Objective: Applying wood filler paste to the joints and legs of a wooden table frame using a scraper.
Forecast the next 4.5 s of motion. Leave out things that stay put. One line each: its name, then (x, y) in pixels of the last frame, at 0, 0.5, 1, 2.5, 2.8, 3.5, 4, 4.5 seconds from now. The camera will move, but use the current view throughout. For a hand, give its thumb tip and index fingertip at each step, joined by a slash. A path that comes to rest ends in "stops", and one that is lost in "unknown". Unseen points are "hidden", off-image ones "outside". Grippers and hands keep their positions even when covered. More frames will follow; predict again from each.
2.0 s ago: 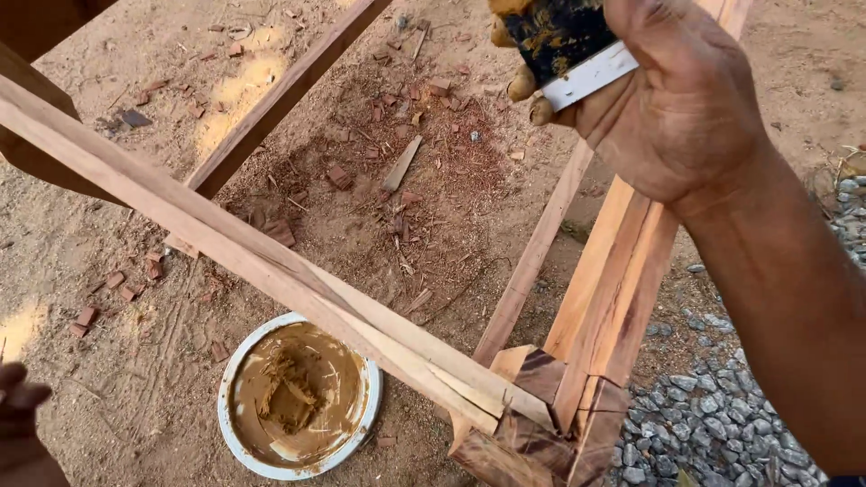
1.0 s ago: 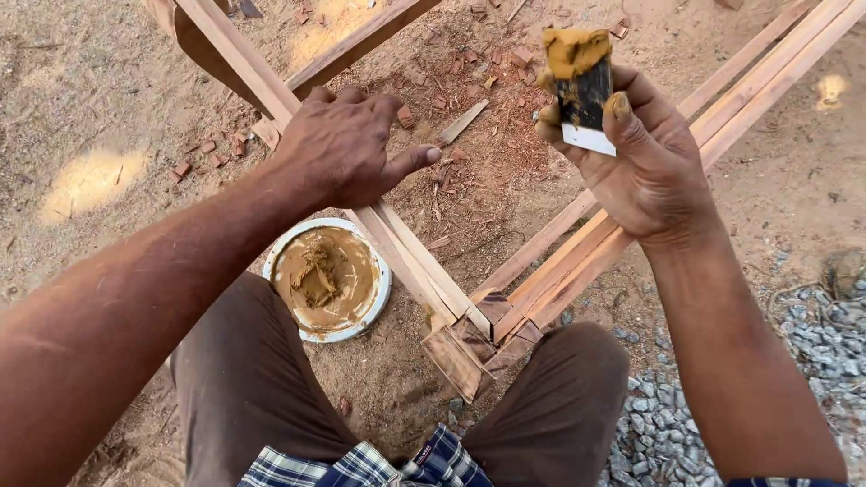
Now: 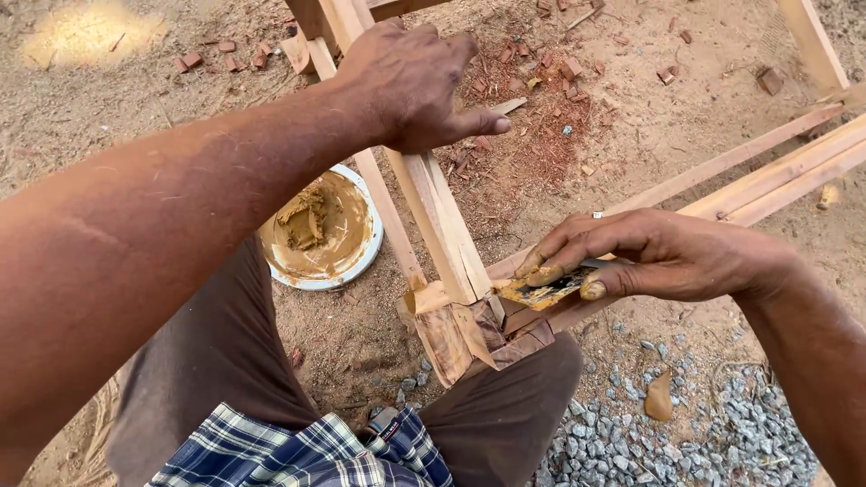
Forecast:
dark scraper with a white end: (555, 284) (544, 280) (567, 286) (448, 309) (555, 363) (507, 296) (619, 345) (627, 237)
left hand: (500, 127)/(447, 63) (493, 129)/(447, 61) (499, 124)/(449, 60) (493, 104)/(450, 47) (491, 92)/(450, 45) (480, 91)/(442, 18) (490, 100)/(444, 35) (492, 110)/(438, 67)
right hand: (601, 295)/(552, 282) (591, 295)/(550, 280) (585, 295)/(573, 261) (412, 360)/(434, 311) (541, 385)/(552, 359) (528, 334)/(515, 308) (650, 373)/(625, 356) (676, 247)/(634, 223)

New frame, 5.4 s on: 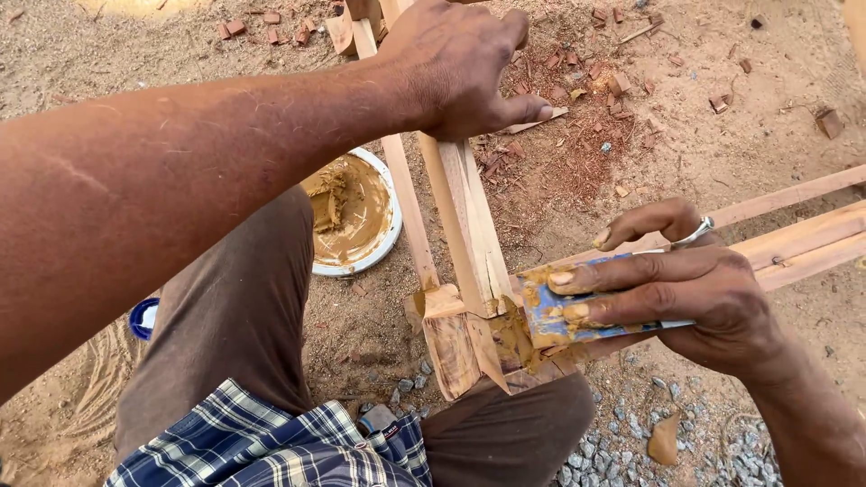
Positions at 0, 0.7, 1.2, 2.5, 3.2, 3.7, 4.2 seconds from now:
dark scraper with a white end: (602, 298) (563, 315) (558, 315) (514, 316) (540, 312) (583, 296) (738, 262)
left hand: (537, 113)/(497, 45) (534, 113)/(510, 42) (537, 115)/(510, 68) (544, 99)/(507, 58) (538, 111)/(482, 78) (535, 117)/(484, 55) (538, 124)/(496, 40)
right hand: (602, 339)/(597, 314) (584, 354)/(563, 333) (599, 349)/(554, 345) (539, 360)/(511, 365) (566, 359)/(530, 363) (606, 329)/(571, 332) (702, 272)/(668, 261)

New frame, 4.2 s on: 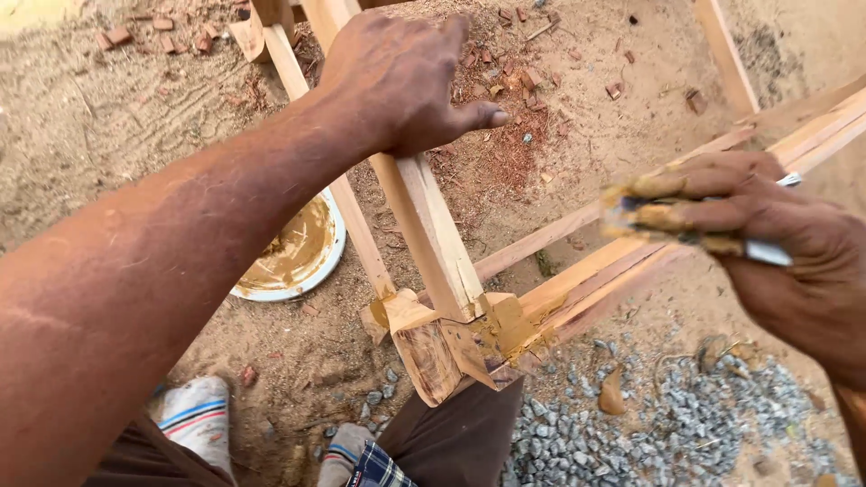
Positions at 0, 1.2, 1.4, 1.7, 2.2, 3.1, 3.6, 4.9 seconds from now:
dark scraper with a white end: (690, 230) (556, 310) (549, 311) (528, 305) (553, 287) (703, 238) (641, 269) (510, 273)
left hand: (496, 125)/(443, 46) (502, 126)/(465, 41) (501, 127)/(461, 40) (498, 123)/(452, 41) (495, 123)/(436, 52) (512, 122)/(461, 43) (514, 56)/outside (493, 21)/outside
right hand: (661, 242)/(635, 237) (596, 347)/(561, 341) (592, 339)/(552, 349) (591, 328)/(554, 341) (598, 325)/(553, 332) (700, 267)/(683, 257) (636, 293)/(639, 315) (494, 284)/(518, 306)

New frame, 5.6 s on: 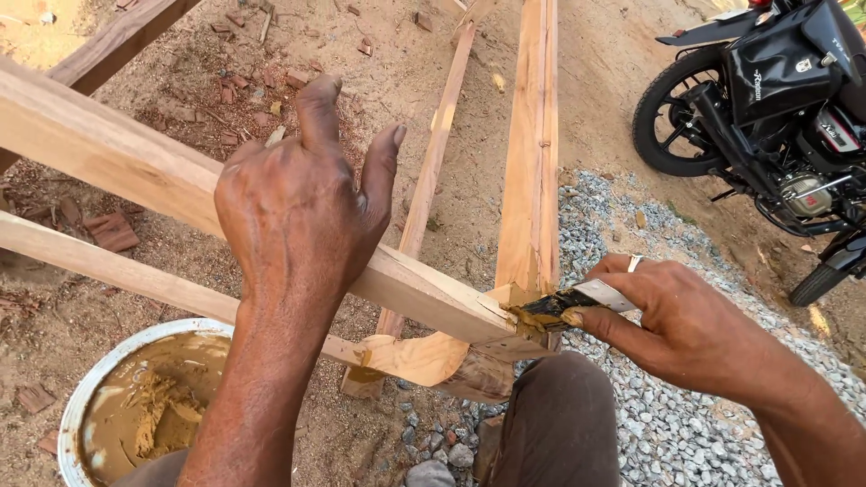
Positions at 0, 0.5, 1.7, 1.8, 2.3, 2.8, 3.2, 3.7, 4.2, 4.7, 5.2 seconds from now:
dark scraper with a white end: (568, 304) (559, 283) (641, 349) (669, 340) (631, 265) (567, 307) (591, 303) (552, 260) (552, 265) (549, 273) (551, 281)
left hand: (390, 134)/(322, 88) (392, 135)/(326, 92) (412, 142)/(351, 105) (412, 147)/(351, 111) (415, 147)/(342, 116) (416, 147)/(322, 102) (417, 148)/(323, 113) (411, 146)/(318, 88) (411, 148)/(309, 98) (409, 147)/(313, 99) (415, 145)/(316, 106)
right hand: (577, 322)/(585, 309) (577, 299)/(587, 302) (657, 328)/(626, 348) (676, 316)/(643, 333) (651, 251)/(607, 258) (583, 284)/(548, 293) (589, 271)/(574, 289) (563, 243)/(551, 252) (556, 265)/(535, 267) (548, 269)/(526, 273) (561, 279)/(542, 278)

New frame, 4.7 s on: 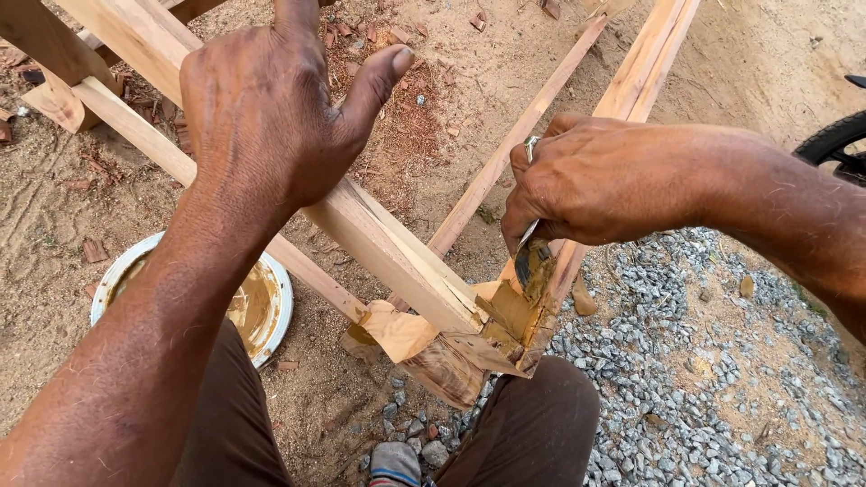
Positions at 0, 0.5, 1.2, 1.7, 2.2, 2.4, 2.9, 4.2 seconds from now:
dark scraper with a white end: (530, 257) (526, 265) (563, 256) (548, 264) (531, 256) (533, 264) (556, 304) (571, 299)
left hand: (400, 70)/outside (404, 69)/(315, 4) (412, 70)/outside (424, 69)/(352, 4) (433, 75)/(362, 14) (426, 76)/(360, 16) (422, 80)/(362, 17) (418, 67)/(338, 3)
right hand: (528, 250)/(509, 251) (534, 263)/(520, 260) (575, 250)/(573, 255) (559, 244)/(579, 252) (562, 223)/(558, 227) (570, 230)/(564, 231) (570, 265)/(559, 260) (599, 287)/(589, 280)

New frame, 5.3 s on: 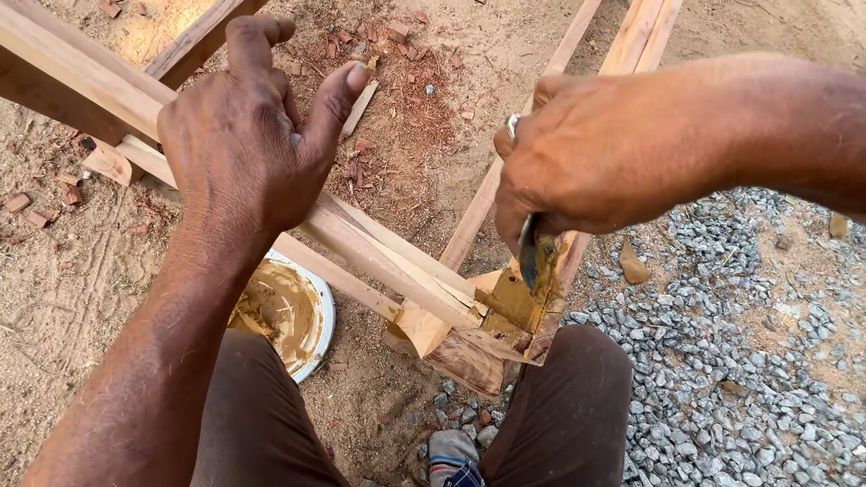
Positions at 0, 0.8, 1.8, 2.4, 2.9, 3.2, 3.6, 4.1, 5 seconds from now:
dark scraper with a white end: (534, 254) (589, 271) (589, 313) (534, 361) (531, 364) (580, 339) (515, 347) (450, 344) (453, 294)
left hand: (356, 83)/(277, 36) (357, 85)/(276, 33) (362, 90)/(292, 48) (371, 95)/(302, 60) (370, 89)/(304, 54) (370, 90)/(302, 53) (364, 94)/(294, 54) (361, 89)/(289, 43) (357, 72)/(289, 34)
right hand: (528, 235)/(554, 245) (628, 293)/(597, 267) (595, 343)/(576, 329) (551, 366)/(526, 337) (574, 370)/(524, 351) (611, 365)/(566, 334) (526, 381)/(522, 319) (488, 368)/(461, 308) (506, 294)/(439, 276)

